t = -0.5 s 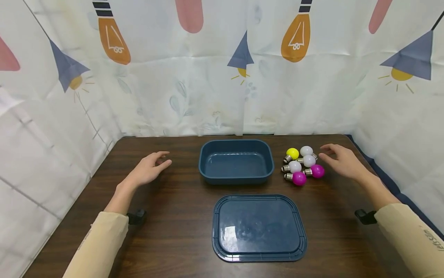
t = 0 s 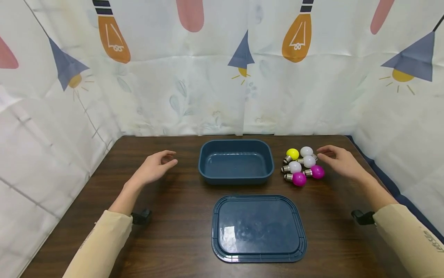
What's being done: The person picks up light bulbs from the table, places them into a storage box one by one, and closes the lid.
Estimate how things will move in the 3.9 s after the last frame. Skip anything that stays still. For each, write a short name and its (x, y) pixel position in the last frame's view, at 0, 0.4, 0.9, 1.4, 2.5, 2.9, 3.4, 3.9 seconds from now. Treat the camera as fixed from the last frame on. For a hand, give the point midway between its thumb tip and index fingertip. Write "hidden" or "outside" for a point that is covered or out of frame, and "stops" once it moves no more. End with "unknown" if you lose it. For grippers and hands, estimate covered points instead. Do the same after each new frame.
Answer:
left hand: (168, 157) (177, 158) (186, 158) (188, 158) (191, 161) stops
right hand: (313, 153) (314, 153) (314, 159) (313, 165) (311, 171) (312, 172) (313, 172) (315, 170)

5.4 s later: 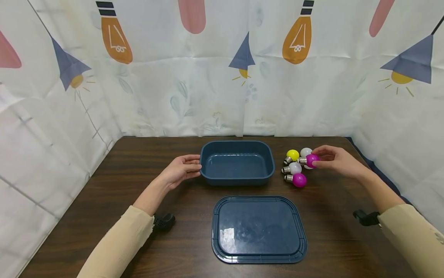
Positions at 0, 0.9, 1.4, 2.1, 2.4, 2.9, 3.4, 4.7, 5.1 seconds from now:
magenta light bulb: (310, 161) (304, 158) (301, 157) (295, 154) (293, 153) (289, 151) (284, 149) (268, 147) (265, 149)
right hand: (308, 159) (302, 156) (299, 156) (294, 153) (292, 152) (287, 150) (282, 148) (264, 147) (260, 148)

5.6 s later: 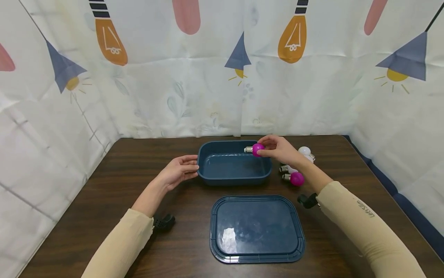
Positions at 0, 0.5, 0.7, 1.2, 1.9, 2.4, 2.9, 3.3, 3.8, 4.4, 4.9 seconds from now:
magenta light bulb: (257, 150) (251, 151) (249, 151) (243, 152) (237, 153) (232, 155) (230, 154) (226, 154) (223, 155) (218, 154) (216, 155)
right hand: (252, 148) (247, 149) (245, 150) (238, 151) (232, 152) (227, 153) (224, 153) (221, 154) (217, 154) (212, 152) (210, 153)

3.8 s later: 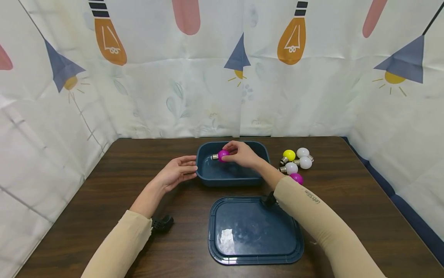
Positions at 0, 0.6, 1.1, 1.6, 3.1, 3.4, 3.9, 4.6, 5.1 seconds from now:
magenta light bulb: (222, 156) (217, 154) (215, 156) (214, 157) (213, 159) stops
right hand: (216, 155) (211, 153) (209, 153) (208, 156) (208, 158) (208, 158) (211, 157) (219, 160) (222, 160)

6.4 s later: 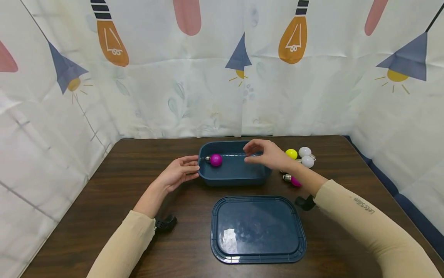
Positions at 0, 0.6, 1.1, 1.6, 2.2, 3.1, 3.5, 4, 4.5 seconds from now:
right hand: (238, 156) (249, 154) (257, 151) (268, 149) (287, 149) (303, 148) (306, 151) stops

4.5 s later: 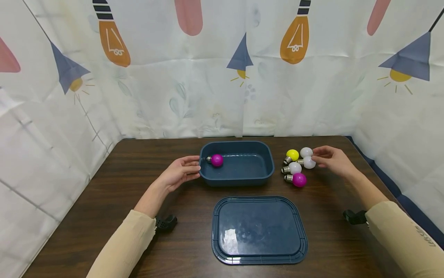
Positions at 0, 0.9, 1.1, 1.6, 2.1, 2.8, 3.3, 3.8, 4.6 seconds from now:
right hand: (307, 154) (306, 159) (305, 161) (303, 165) (303, 165) (305, 164) (307, 162) (308, 158) (306, 153)

